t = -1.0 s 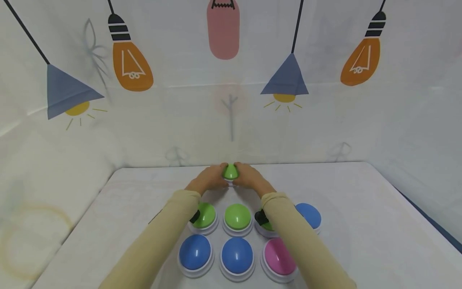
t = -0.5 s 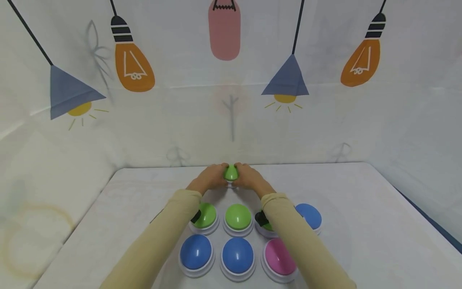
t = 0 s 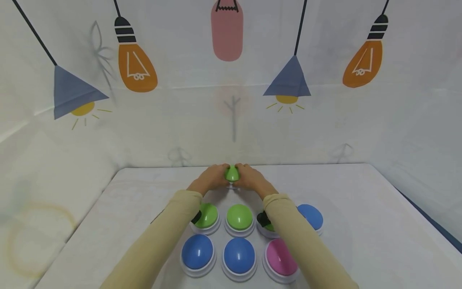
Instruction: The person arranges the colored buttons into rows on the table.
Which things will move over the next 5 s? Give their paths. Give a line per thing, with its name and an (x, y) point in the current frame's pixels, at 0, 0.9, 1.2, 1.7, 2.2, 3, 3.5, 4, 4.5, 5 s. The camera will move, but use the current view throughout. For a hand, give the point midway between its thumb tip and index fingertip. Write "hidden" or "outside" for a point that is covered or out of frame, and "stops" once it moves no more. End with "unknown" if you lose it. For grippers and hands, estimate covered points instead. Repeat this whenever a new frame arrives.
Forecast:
green button with white base: (232, 174) (232, 175) (233, 173) (236, 170) (241, 171) (252, 183) (261, 192) (272, 205) (293, 220) (319, 241)
left hand: (231, 177) (229, 176) (229, 175) (230, 175) (235, 175) (246, 190) (256, 200) (267, 215) (290, 230) (318, 248)
right hand: (234, 177) (234, 177) (235, 175) (238, 171) (242, 171) (254, 184) (264, 193) (276, 207) (297, 222) (324, 246)

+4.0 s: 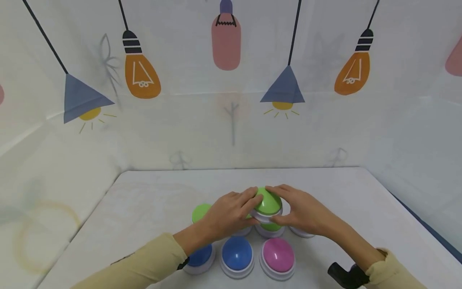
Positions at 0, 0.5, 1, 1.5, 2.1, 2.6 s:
green button with white base: (267, 204) (287, 217) (311, 237) (327, 251) (326, 262) (326, 262)
left hand: (262, 213) (283, 226) (310, 244) (326, 257) (323, 270) (323, 277)
right hand: (271, 206) (291, 220) (316, 243) (331, 258) (330, 268) (330, 268)

